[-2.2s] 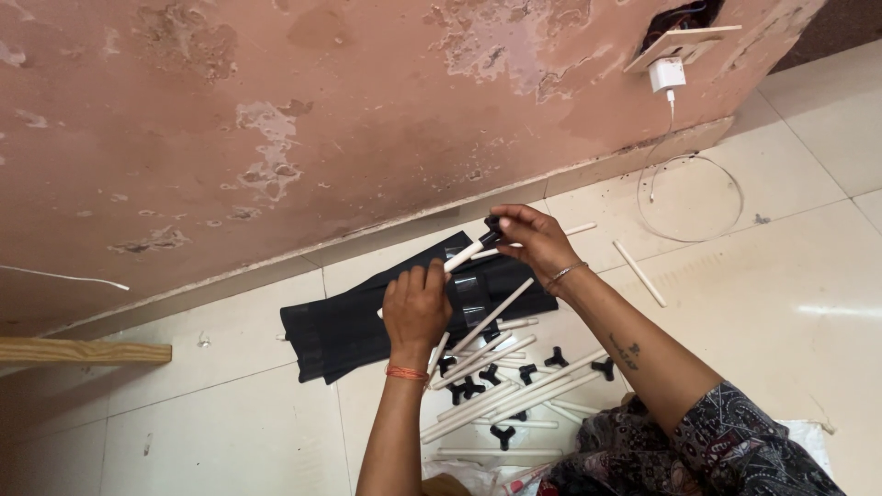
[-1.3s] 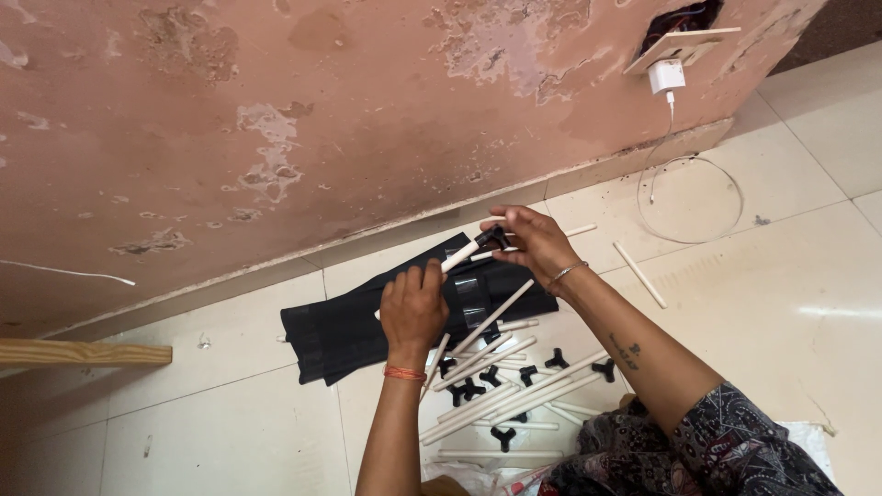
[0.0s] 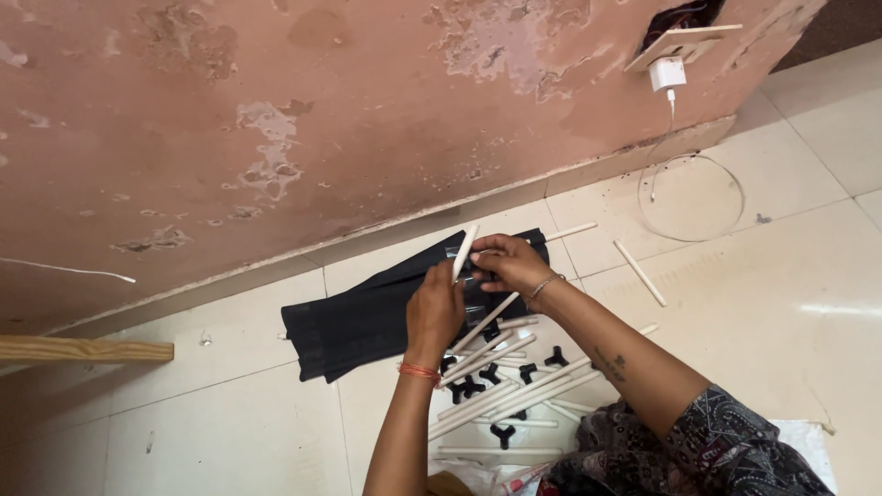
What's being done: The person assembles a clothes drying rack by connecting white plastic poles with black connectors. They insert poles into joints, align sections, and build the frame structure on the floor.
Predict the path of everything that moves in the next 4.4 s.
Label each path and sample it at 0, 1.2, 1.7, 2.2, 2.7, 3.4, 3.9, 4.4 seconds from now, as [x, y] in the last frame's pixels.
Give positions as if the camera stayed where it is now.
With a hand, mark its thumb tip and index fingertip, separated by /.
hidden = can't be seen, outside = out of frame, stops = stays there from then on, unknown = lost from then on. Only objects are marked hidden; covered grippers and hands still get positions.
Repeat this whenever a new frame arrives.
short white pole: [455, 270] [490, 358] hidden hidden hidden hidden hidden hidden
bunch of white poles and connectors: [485, 378] [485, 378] [485, 378] [510, 356] [491, 353] [491, 353] [491, 353] [476, 357]
left hand: [460, 283]/[455, 264] [498, 380]/[499, 375] [496, 383]/[499, 377] [509, 376]/[513, 364] [435, 357]/[454, 338] [497, 423]/[504, 407] [484, 409]/[490, 391] [455, 333]/[458, 321]
right hand: [476, 256]/[472, 252] [513, 256]/[528, 232] [513, 265]/[523, 244] [513, 269]/[521, 247] [530, 342]/[523, 320] [530, 392]/[524, 381] [545, 373]/[543, 369] [542, 330]/[536, 325]

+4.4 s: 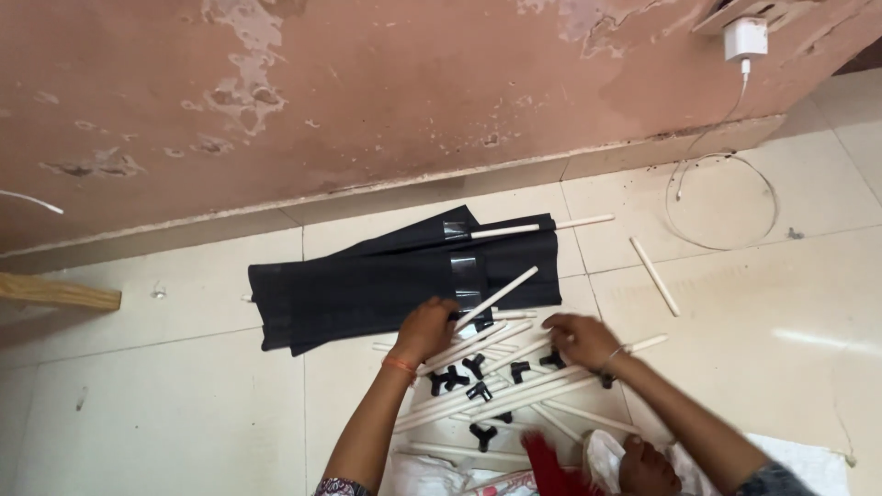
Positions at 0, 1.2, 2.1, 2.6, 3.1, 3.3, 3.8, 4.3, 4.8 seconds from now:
long white pole: [544, 382] [536, 371] [527, 351] [527, 340] [503, 292] [504, 292] [500, 292] [509, 300] [509, 300]
black three-way connector: [553, 358] [553, 358] [553, 358] [553, 358] [535, 268] stops
black three-way connector: [605, 378] [613, 364] hidden hidden [571, 305] [578, 309] stops
bunch of white poles and connectors: [477, 365] [484, 351] [479, 339] [472, 337] [455, 302] [455, 303] [454, 302] [459, 305] [463, 311]
left hand: [452, 326]/[456, 311] [454, 332]/[464, 312] [489, 350]/[488, 318] [507, 386]/[523, 372] [480, 327]/[483, 317] [476, 328]/[477, 321] [474, 327]/[473, 319] [462, 295]/[469, 269] [437, 288]/[437, 259]
right hand: [553, 335]/[546, 326] [577, 390]/[573, 367] [577, 380]/[589, 340] [574, 370]/[570, 353] [543, 341]/[542, 317] [546, 382]/[542, 319] [563, 379]/[539, 318] stops

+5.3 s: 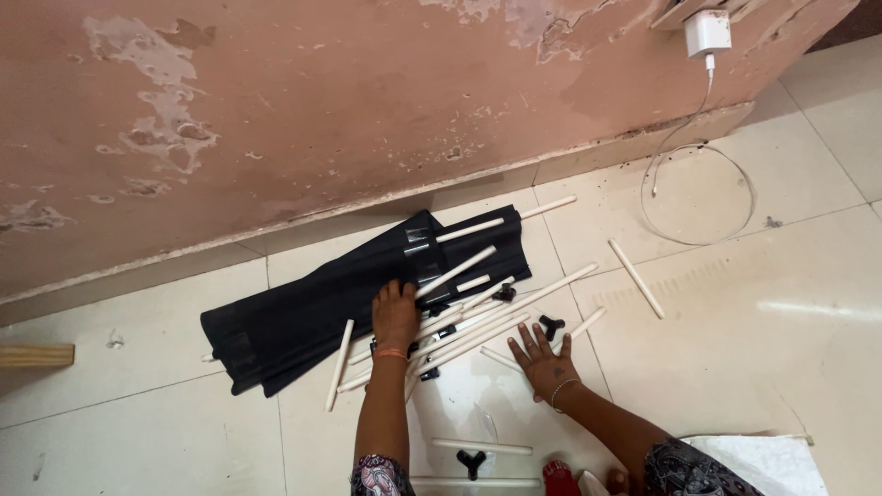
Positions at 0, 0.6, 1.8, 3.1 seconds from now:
medium white pole: [449, 276] [470, 337] [484, 340] [484, 340]
bunch of white poles and connectors: [433, 336] [433, 336] [432, 351] [427, 355]
short white pole: [339, 365] [339, 365] [367, 382] hidden
left hand: [413, 311]/[411, 292] [432, 348]/[431, 334] [402, 344]/[397, 335] [362, 307]/[355, 300]

